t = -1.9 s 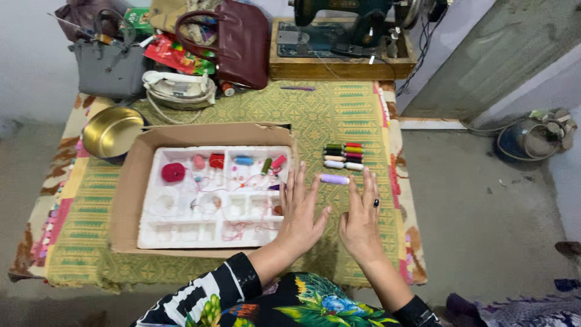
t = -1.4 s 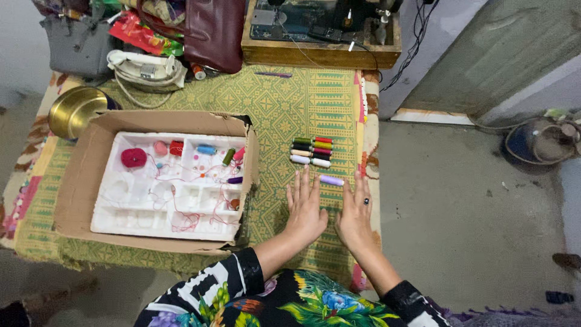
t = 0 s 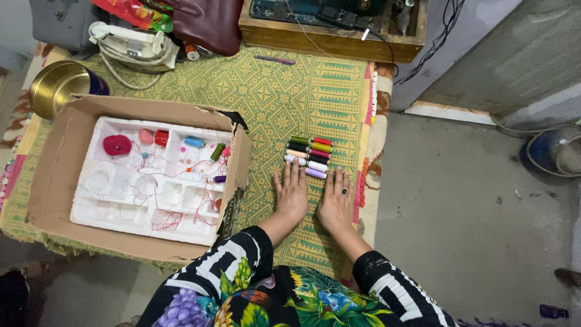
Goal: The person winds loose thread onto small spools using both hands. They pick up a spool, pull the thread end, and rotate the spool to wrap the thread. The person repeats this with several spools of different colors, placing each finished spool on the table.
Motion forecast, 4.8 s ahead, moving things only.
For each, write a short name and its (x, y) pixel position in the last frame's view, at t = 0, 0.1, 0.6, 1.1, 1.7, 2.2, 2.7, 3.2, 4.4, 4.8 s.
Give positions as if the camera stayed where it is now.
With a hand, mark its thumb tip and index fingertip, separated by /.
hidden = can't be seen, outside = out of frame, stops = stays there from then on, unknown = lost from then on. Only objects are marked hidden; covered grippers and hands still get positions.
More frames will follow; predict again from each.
rust-brown thread spool: (217, 205) (217, 205) (217, 205) (217, 205) (217, 205) (217, 205) (217, 205) (217, 205) (158, 178) (81, 160)
left hand: (301, 192)/(301, 166) (302, 197)/(299, 168) (303, 200)/(303, 164) (259, 195)/(257, 155) (158, 177)/(147, 140) (124, 189)/(113, 154) (129, 201)/(109, 162) (127, 201)/(111, 164) (114, 196)/(105, 163) (54, 177)/(53, 150)
right hand: (326, 199)/(333, 172) (326, 198)/(333, 172) (315, 200)/(327, 170) (277, 190)/(292, 158) (187, 187)/(185, 152) (182, 203)/(190, 196) (196, 193)/(205, 192) (209, 189)/(218, 181) (146, 192)/(157, 178) (71, 176)/(71, 165)

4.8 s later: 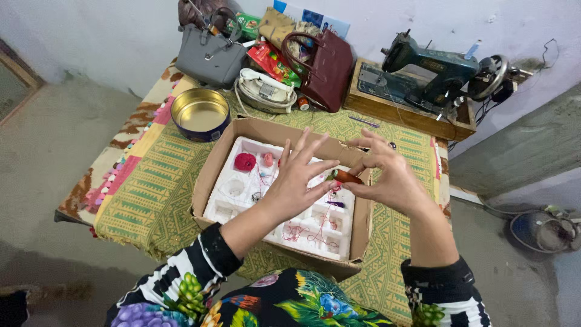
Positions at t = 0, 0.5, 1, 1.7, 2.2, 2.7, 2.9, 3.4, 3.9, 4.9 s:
rust-brown thread spool: (348, 178) (345, 152) (332, 120) (326, 119) (331, 127) (335, 174) (322, 177) (313, 133) (317, 177) (318, 175)
left hand: (333, 188)/(337, 167) (335, 163)/(334, 151) (322, 131)/(317, 123) (316, 132)/(310, 119) (323, 138)/(315, 126) (323, 176)/(324, 169) (318, 184)/(314, 171) (310, 142)/(302, 132) (310, 184)/(310, 171) (313, 181)/(311, 169)
right hand: (347, 188)/(353, 181) (348, 170)/(359, 119) (323, 177)/(323, 173) (334, 185)/(343, 151) (330, 168)/(328, 163) (347, 167)/(345, 164) (349, 165)/(347, 165) (321, 174)/(321, 171) (336, 164)/(336, 163) (331, 165)/(331, 164)

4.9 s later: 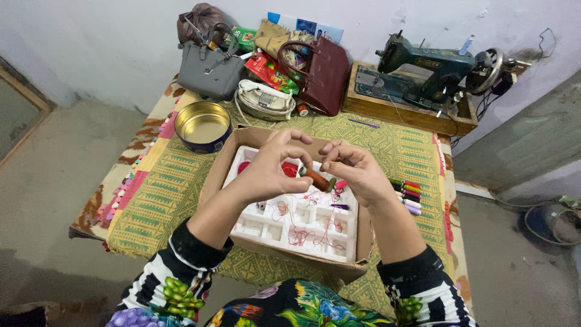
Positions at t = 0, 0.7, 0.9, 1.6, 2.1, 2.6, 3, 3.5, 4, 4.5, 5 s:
rust-brown thread spool: (316, 179) (322, 148) (330, 172) (312, 152) (306, 109) (299, 104) (329, 132) (331, 169) (312, 139) (319, 173) (324, 147)
left hand: (310, 185)/(307, 173) (314, 157)/(306, 147) (320, 175)/(320, 166) (312, 159)/(305, 147) (304, 124)/(294, 116) (297, 116)/(285, 104) (323, 146)/(317, 130) (322, 174)/(319, 165) (307, 150)/(299, 139) (316, 182)/(308, 172) (316, 155)/(310, 147)
right hand: (327, 168)/(327, 168) (321, 176)/(319, 172) (334, 168)/(331, 167) (330, 170)/(328, 167) (332, 185)/(331, 182) (334, 184)/(332, 182) (324, 160)/(318, 144) (338, 158)/(334, 158) (326, 170)/(321, 165) (335, 164)/(332, 163) (325, 175)/(321, 169)

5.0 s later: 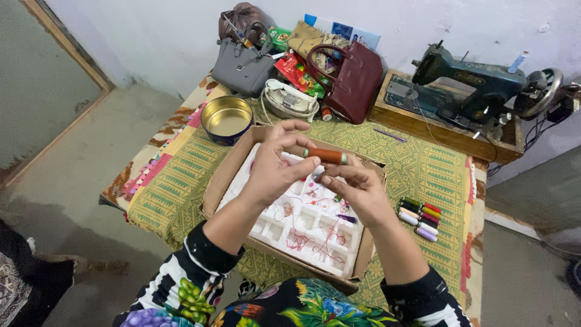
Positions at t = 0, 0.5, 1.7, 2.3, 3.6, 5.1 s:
rust-brown thread spool: (325, 156) (314, 188) (276, 85) (313, 116) (321, 162) (325, 193)
left hand: (315, 163)/(312, 154) (312, 196)/(305, 185) (274, 101)/(264, 88) (307, 131)/(298, 116) (318, 174)/(310, 161) (314, 200)/(314, 187)
right hand: (326, 184)/(324, 177) (339, 186)/(335, 183) (345, 197)/(349, 195) (352, 186)/(348, 163) (336, 172)/(336, 164) (334, 181)/(333, 183)

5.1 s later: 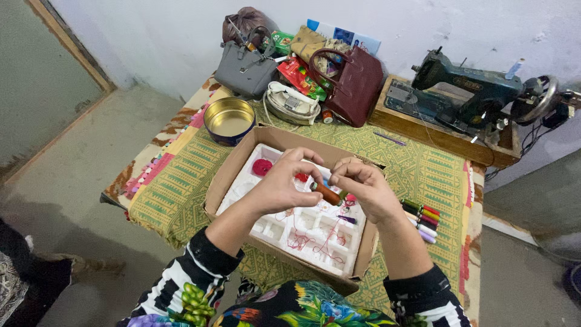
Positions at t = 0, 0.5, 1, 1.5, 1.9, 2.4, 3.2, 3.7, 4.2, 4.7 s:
rust-brown thread spool: (327, 193) (317, 160) (329, 196) (315, 172) (330, 166) (314, 198) (296, 148) (324, 191) (309, 171) (329, 175)
left hand: (316, 200)/(316, 187) (314, 169)/(308, 158) (319, 199)/(319, 188) (314, 179)/(306, 170) (322, 170)/(320, 161) (310, 207)/(307, 193) (297, 156)/(289, 146) (314, 198)/(318, 185) (310, 180)/(301, 170) (321, 179)/(317, 170)
right hand: (335, 182)/(334, 184) (330, 187)/(326, 185) (336, 183)/(333, 183) (335, 186)/(333, 185) (334, 191)/(330, 188) (346, 181)/(345, 182) (351, 193)/(350, 191) (346, 185)/(345, 185) (345, 191)/(342, 189) (337, 193)/(334, 189)

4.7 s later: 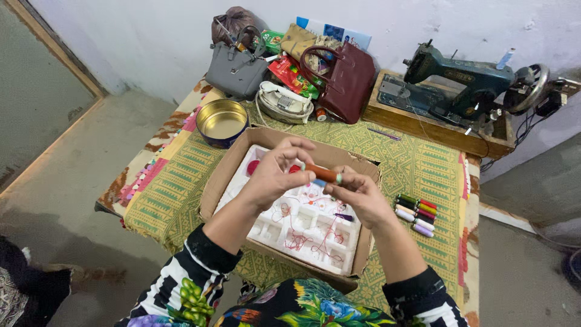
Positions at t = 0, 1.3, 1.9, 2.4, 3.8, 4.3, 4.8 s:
rust-brown thread spool: (321, 174) (275, 119) (219, 83) (210, 83) (306, 161) (295, 165) (290, 154)
left hand: (313, 178)/(310, 169) (277, 129)/(266, 124) (218, 94)/(208, 89) (209, 97)/(201, 93) (291, 166)/(295, 159) (295, 175)/(286, 168) (282, 162)/(278, 154)
right hand: (331, 191)/(328, 188) (352, 189)/(351, 188) (353, 196)/(355, 192) (362, 188)/(363, 185) (316, 173)/(311, 164) (312, 172)/(311, 168) (303, 175)/(301, 172)

